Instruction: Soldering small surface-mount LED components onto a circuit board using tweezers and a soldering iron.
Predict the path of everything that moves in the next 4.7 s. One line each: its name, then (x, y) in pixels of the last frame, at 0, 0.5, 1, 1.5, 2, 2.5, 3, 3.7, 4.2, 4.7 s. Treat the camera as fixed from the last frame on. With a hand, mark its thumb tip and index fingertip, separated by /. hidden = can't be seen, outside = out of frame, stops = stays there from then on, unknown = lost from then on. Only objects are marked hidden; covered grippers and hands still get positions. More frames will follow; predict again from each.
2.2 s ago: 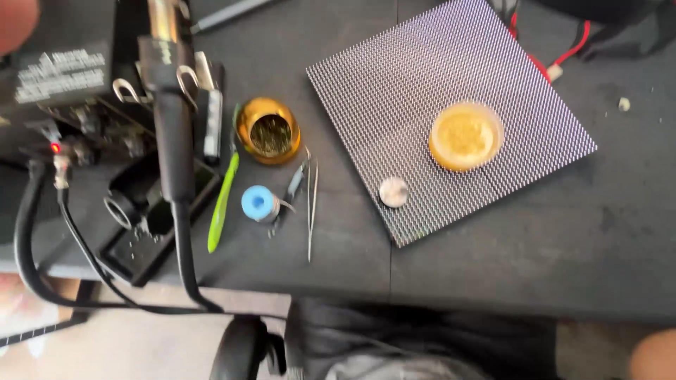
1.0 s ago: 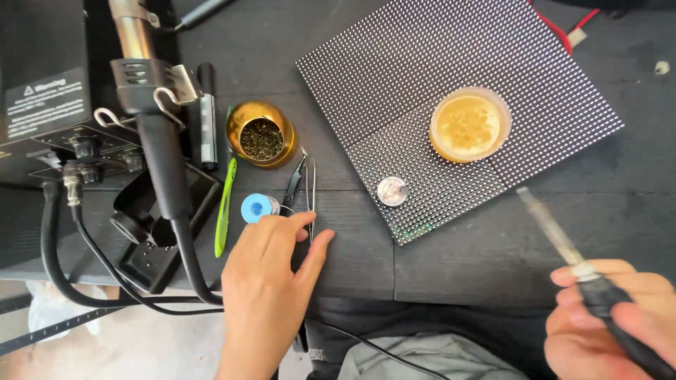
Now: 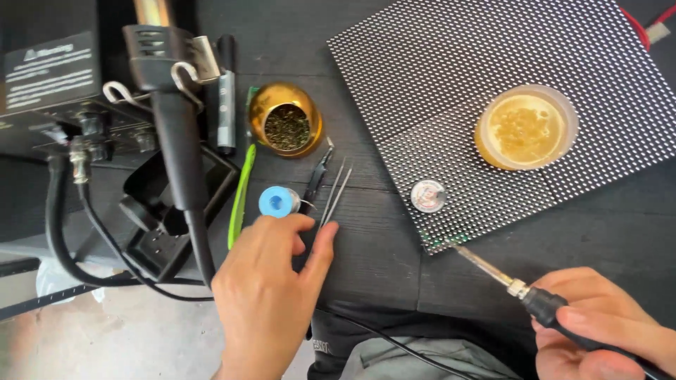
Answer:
black-handled soldering iron: (543, 305) (545, 298) (514, 294) (519, 295) (536, 324) (522, 312) (519, 310) stops
blue spool of solder wire: (278, 203) (278, 203) (363, 246) (379, 265) (390, 272) (396, 272) (393, 273) (391, 271) (387, 269) (383, 271)
left hand: (322, 220)/(308, 228) (281, 215)/(271, 178) (378, 235)/(372, 222) (386, 233)/(379, 231) (392, 219)/(390, 234) (405, 216)/(401, 233) (409, 213)/(403, 233) (424, 218)/(416, 230) (417, 216)/(419, 218) (416, 218)/(421, 208)
right hand: (628, 369)/(565, 317) (622, 365)/(575, 305) (537, 317)/(528, 302) (505, 316)/(533, 295) (556, 344)/(538, 329) (525, 341)/(530, 320) (534, 338)/(527, 317) (524, 341)/(526, 322) stops

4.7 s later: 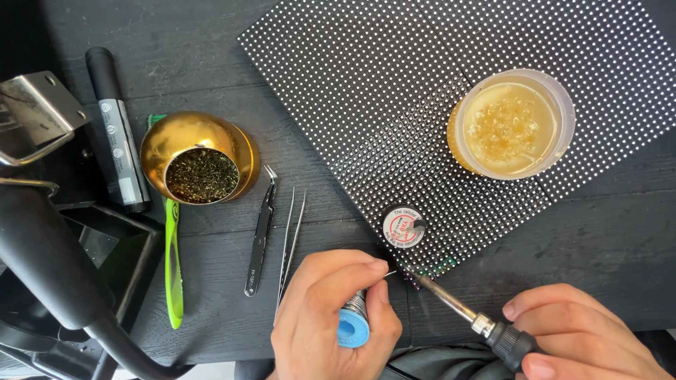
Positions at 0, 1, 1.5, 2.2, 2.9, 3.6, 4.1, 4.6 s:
blue spool of solder wire: (352, 324) (343, 310) (341, 307) (299, 272) stops
silver tweezers: (289, 253) (289, 253) (289, 253) (289, 253) (229, 283) (344, 315) (361, 317) (369, 317)
left hand: (378, 274)/(381, 268) (363, 278)/(345, 274) (350, 276)/(347, 261) (264, 285)/(240, 260) (230, 314)/(205, 289) (365, 317)/(346, 326) (385, 307)/(365, 314) (399, 301)/(385, 303)
right hand: (526, 378)/(523, 362) (525, 378)/(524, 363) outside/(526, 364) (516, 379)/(534, 357) (514, 371)/(526, 354) (520, 373)/(525, 355) (516, 369)/(521, 349) (515, 368)/(522, 350)

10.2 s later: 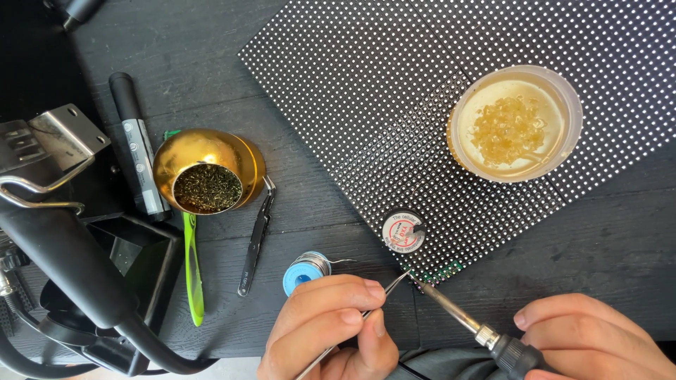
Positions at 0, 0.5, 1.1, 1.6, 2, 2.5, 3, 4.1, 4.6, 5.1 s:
black-handled soldering iron: (518, 357) (534, 362) (536, 360) (544, 364) outside outside outside outside (593, 308) (582, 346)
silver tweezers: (355, 323) (357, 324) (356, 326) outside outside outside outside outside outside (343, 341)
left hand: (376, 311)/(352, 321) (378, 313)/(350, 320) (380, 314)/(357, 322) (352, 371)/outside outside outside/(54, 343) outside/(44, 359) outside outside/(333, 355) (360, 334)/(350, 329)
right hand: (523, 376)/(537, 375) outside outside/(558, 377) outside outside outside outside outside outside/(572, 352) outside/(595, 377)

